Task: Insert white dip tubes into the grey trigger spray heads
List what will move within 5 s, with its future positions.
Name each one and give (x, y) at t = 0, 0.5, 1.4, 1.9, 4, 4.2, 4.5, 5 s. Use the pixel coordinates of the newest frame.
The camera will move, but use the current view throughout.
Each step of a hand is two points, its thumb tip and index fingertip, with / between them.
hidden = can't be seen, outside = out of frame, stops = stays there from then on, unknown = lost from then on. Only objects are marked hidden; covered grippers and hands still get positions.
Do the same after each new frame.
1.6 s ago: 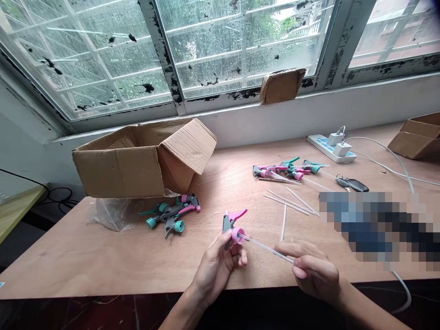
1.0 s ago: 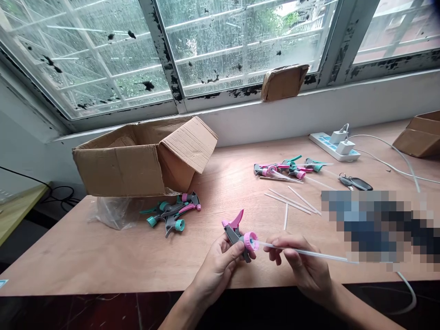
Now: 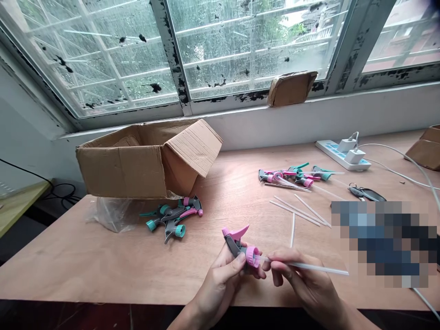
grey spray head with pink trigger: (240, 249) (241, 249) (242, 253) (241, 250) (250, 187) stops
white dip tube: (305, 267) (306, 268) (307, 279) hidden (275, 183) (275, 183) hidden hidden
grey spray head with magenta trigger: (194, 205) (194, 205) (194, 205) (194, 205) (229, 208) (242, 243) (241, 248) (245, 254)
white dip tube: (293, 230) (293, 230) (293, 230) (293, 230) (293, 230) (293, 230) (293, 230) (274, 241)
right hand: (277, 267)/(268, 261) (273, 268)/(264, 267) (282, 266)/(282, 292) unknown

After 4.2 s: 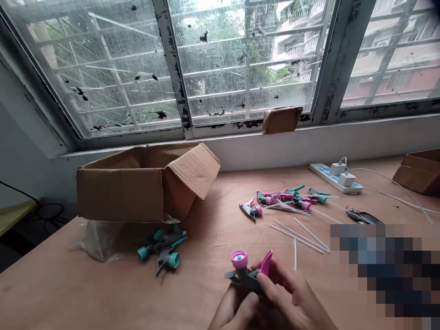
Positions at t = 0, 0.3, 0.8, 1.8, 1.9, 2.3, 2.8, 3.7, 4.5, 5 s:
grey spray head with magenta trigger: (244, 275) (244, 282) (248, 289) (252, 292) (254, 294) (262, 300) (269, 313) (275, 329) outside outside
white dip tube: (295, 254) (295, 254) (275, 270) (308, 260) (322, 262) (364, 324) (334, 314) (263, 307) (302, 301) (298, 312)
left hand: (253, 294)/(260, 275) (247, 280)/(254, 276) (248, 278)/(260, 286) (255, 286)/(251, 269) (257, 289)/(252, 267) (269, 305)/(261, 285) (278, 321)/(278, 293) outside/(291, 322) outside/(297, 314) outside/(295, 324)
right hand: (259, 273)/(249, 275) (278, 287)/(262, 275) (298, 270)/(281, 270) (287, 267)/(293, 285) (286, 275)/(293, 284) (292, 300)/(283, 292) (284, 315)/(281, 311) (273, 316)/(268, 318) (286, 324)/(282, 327) (280, 326)/(275, 327)

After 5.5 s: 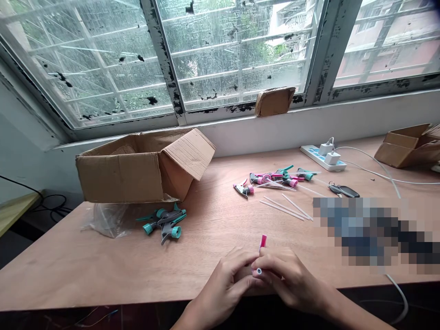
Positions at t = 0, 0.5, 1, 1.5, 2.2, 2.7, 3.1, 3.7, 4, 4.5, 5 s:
grey spray head with magenta trigger: (259, 266) (257, 267) (262, 270) (250, 267) (244, 262) (243, 260) (243, 260) (245, 232) (241, 208) (235, 204) (228, 197)
white dip tube: (258, 271) (261, 277) (294, 252) (295, 247) (284, 250) (282, 248) (283, 248) (290, 241) (264, 242) (248, 227) (251, 201)
left hand: (262, 281)/(268, 259) (261, 276)/(266, 260) (265, 285)/(262, 255) (261, 292)/(264, 266) (250, 266)/(250, 260) (248, 261)/(248, 264) (250, 262)/(249, 264) (238, 245)/(237, 227) (244, 250)/(243, 229) (248, 257)/(252, 242) (213, 236)/(206, 223)
right hand: (263, 273)/(255, 278) (264, 272)/(261, 283) (268, 274)/(261, 275) (280, 252)/(277, 266) (274, 250)/(276, 284) (269, 248)/(279, 285) (266, 252)/(276, 290) (263, 234)/(254, 235) (255, 239)/(245, 217) (255, 243)/(246, 234) (265, 234)/(270, 211)

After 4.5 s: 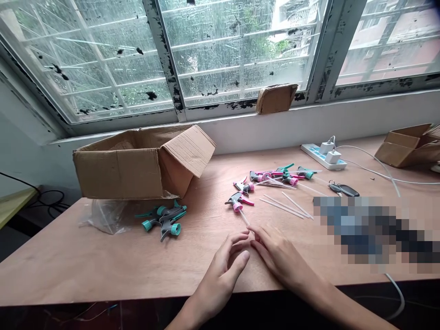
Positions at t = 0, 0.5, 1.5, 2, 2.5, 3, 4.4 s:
grey spray head with magenta trigger: (236, 202) (229, 194) stops
white dip tube: (248, 225) (251, 199) stops
grey spray head with teal trigger: (169, 229) (169, 229) (239, 236) (247, 252) (252, 257) (246, 253) (245, 254)
white dip tube: (282, 209) (282, 209) (264, 238) (288, 254) (287, 245) (291, 249) (286, 239)
left hand: (248, 254)/(252, 239) (212, 233)/(205, 220) (238, 255)/(246, 234) (252, 261)/(252, 246) (252, 273)/(260, 253) (245, 261)/(250, 250) (245, 261)/(245, 254)
right hand: (255, 240)/(245, 231) (265, 231)/(270, 209) (284, 254)/(269, 244) (264, 263)/(254, 262) (265, 258)/(258, 254) (270, 258)/(263, 256) (262, 253)/(259, 259)

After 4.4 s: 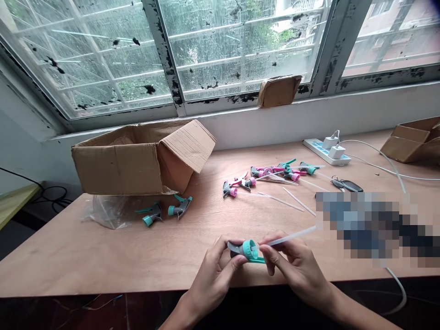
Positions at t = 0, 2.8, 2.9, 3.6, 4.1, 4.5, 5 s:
grey spray head with teal trigger: (245, 250) (251, 267) (239, 250) (214, 210) stops
white dip tube: (289, 237) hidden (267, 252) (244, 207) (248, 220) stops
grey spray head with teal trigger: (181, 207) (181, 207) (181, 207) (181, 207) (180, 206) (189, 211) (224, 233)
white dip tube: (286, 204) (286, 204) (286, 204) (286, 204) (279, 207) (277, 224) (279, 229)
left hand: (245, 256)/(246, 250) (260, 287)/(267, 257) (246, 265)/(249, 240) (220, 217)/(222, 216) (193, 217)/(186, 208) (190, 214)/(188, 215) (223, 225)/(226, 221)

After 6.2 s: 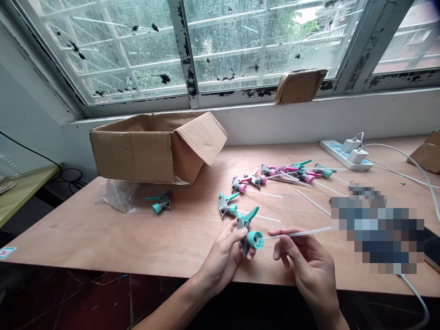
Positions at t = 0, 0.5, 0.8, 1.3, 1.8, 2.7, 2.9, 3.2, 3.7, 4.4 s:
grey spray head with teal trigger: (248, 235) (245, 231) (247, 235) (255, 245) (256, 247) (254, 241) (253, 243) (249, 242) (253, 249) (246, 238)
white dip tube: hidden hidden hidden hidden (293, 233) (286, 235) (282, 234) (272, 234) hidden hidden
left hand: (250, 227)/(250, 228) (255, 232)/(255, 229) (259, 240)/(259, 233) (272, 260)/(265, 250) (274, 269)/(269, 240) (270, 261)/(267, 239) (271, 264)/(267, 239) (269, 261)/(266, 239) (276, 269)/(271, 249) (267, 252)/(264, 237)
right hand: (283, 239)/(279, 234) (286, 238)/(279, 237) (299, 236)/(280, 254) (337, 234)/(335, 236) (402, 205)/(356, 251) (397, 212)/(357, 256) (375, 196)/(345, 243) (354, 199)/(331, 246) (331, 202)/(307, 241) (342, 210)/(321, 249)

